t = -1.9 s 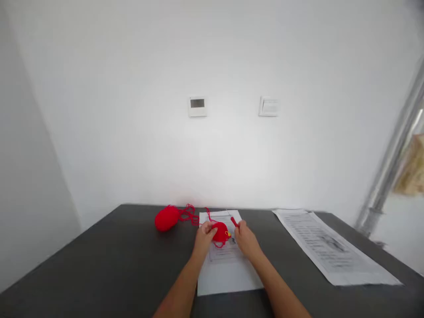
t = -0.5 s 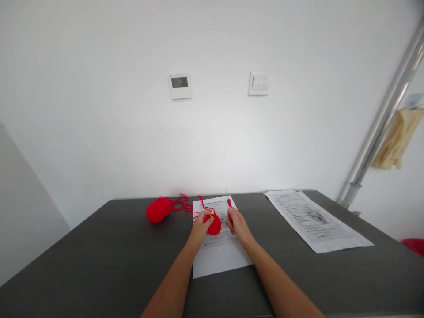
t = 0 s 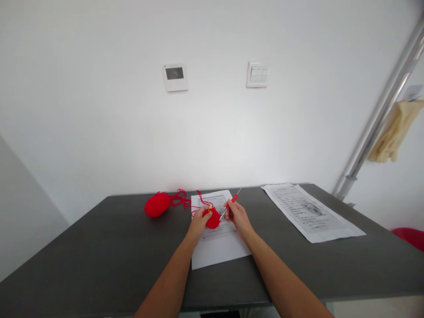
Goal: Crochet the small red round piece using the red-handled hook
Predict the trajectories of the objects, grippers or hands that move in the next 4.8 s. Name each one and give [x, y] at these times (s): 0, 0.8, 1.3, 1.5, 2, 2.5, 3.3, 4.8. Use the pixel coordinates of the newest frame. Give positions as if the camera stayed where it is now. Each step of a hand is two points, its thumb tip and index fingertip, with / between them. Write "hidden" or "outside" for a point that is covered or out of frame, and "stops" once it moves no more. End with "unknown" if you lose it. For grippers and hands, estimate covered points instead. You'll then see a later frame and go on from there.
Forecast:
small red round crochet piece: [212, 218] [211, 216] [209, 214] [209, 215] [210, 215] [213, 216] [223, 214] [249, 205]
red-handled crochet hook: [233, 201] [226, 203] [227, 209] [227, 210] [227, 210] [230, 211] [232, 207] [255, 195]
left hand: [215, 211]/[213, 210] [212, 209]/[211, 206] [210, 207]/[209, 205] [209, 207]/[209, 204] [211, 208]/[210, 205] [214, 209]/[211, 208] [218, 216]/[217, 203] [170, 183]/[172, 182]
right hand: [228, 198]/[225, 207] [225, 203]/[219, 203] [228, 199]/[216, 207] [229, 199]/[216, 208] [226, 201]/[216, 207] [220, 207]/[220, 205] [222, 205]/[223, 203] [247, 190]/[244, 195]

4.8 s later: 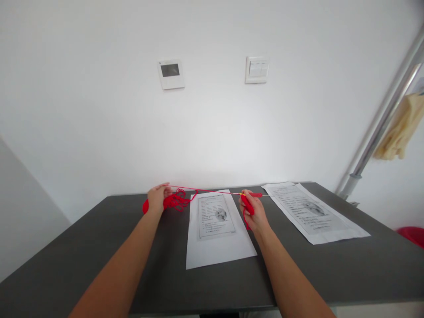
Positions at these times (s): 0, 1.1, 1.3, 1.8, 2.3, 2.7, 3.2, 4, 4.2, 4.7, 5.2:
small red round crochet piece: [247, 205] [223, 218] [222, 219] [221, 213] [218, 215] [215, 215] [212, 216] [210, 215] [210, 215] [209, 213] [213, 216]
red-handled crochet hook: [254, 195] [231, 202] [230, 203] [235, 203] [239, 201] [240, 199] [235, 203] [235, 201] [235, 202] [225, 217] [222, 218]
left hand: [168, 183]/[170, 182] [194, 193]/[202, 191] [201, 196]/[201, 196] [222, 211]/[222, 210] [219, 211]/[220, 208] [215, 210]/[212, 208] [212, 210]/[209, 208] [210, 210]/[207, 208] [209, 210]/[207, 208] [210, 207]/[210, 205] [215, 209]/[213, 208]
right hand: [245, 190]/[243, 194] [220, 205]/[220, 207] [219, 206]/[219, 208] [224, 202]/[219, 199] [229, 198]/[224, 197] [233, 196]/[225, 200] [227, 199]/[220, 202] [228, 198]/[221, 202] [227, 198]/[221, 204] [223, 207]/[224, 210] [219, 207]/[223, 213]

